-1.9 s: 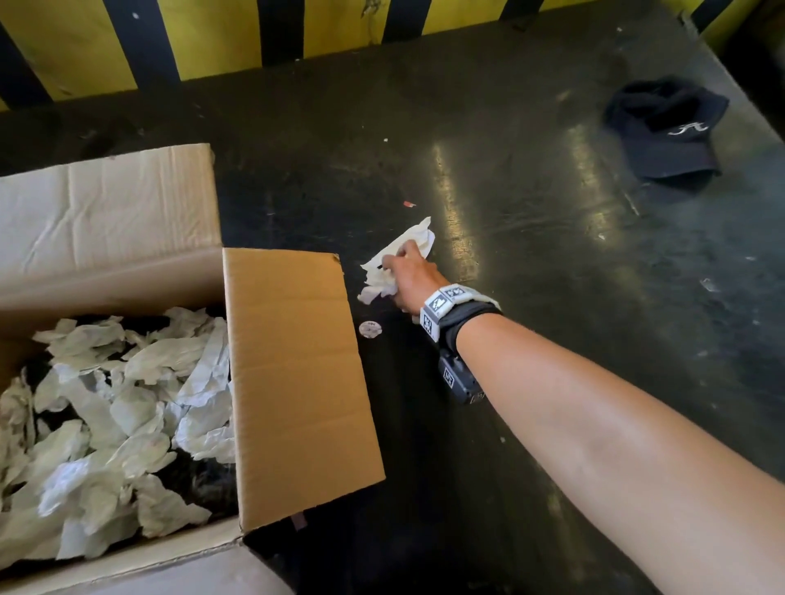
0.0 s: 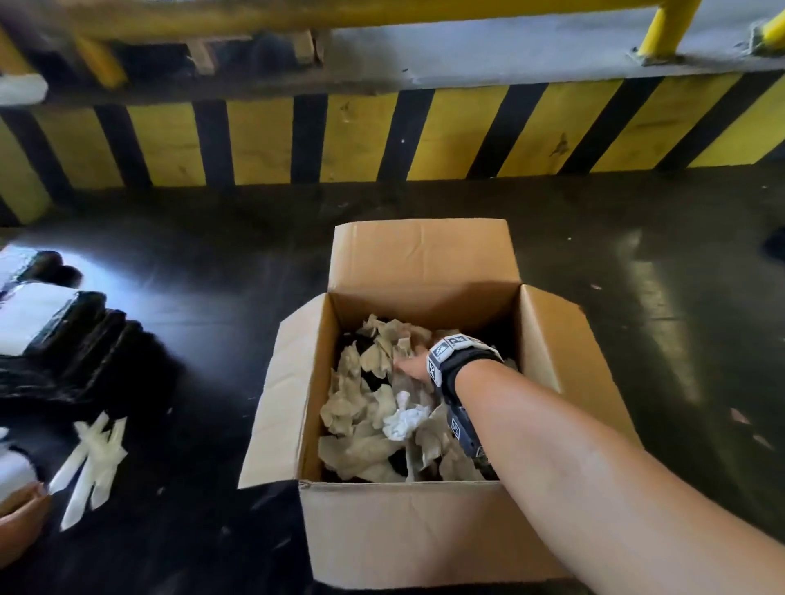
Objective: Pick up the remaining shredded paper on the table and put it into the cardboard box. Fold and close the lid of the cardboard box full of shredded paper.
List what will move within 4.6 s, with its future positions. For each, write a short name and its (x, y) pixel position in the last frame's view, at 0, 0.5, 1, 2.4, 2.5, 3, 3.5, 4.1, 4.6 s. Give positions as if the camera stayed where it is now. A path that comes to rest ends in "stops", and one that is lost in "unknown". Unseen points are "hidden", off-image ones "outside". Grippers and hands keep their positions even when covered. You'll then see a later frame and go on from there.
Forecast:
brown cardboard box: (423, 399) (423, 399) hidden (433, 429) (435, 424) (435, 428) (446, 471) (429, 424) (422, 370)

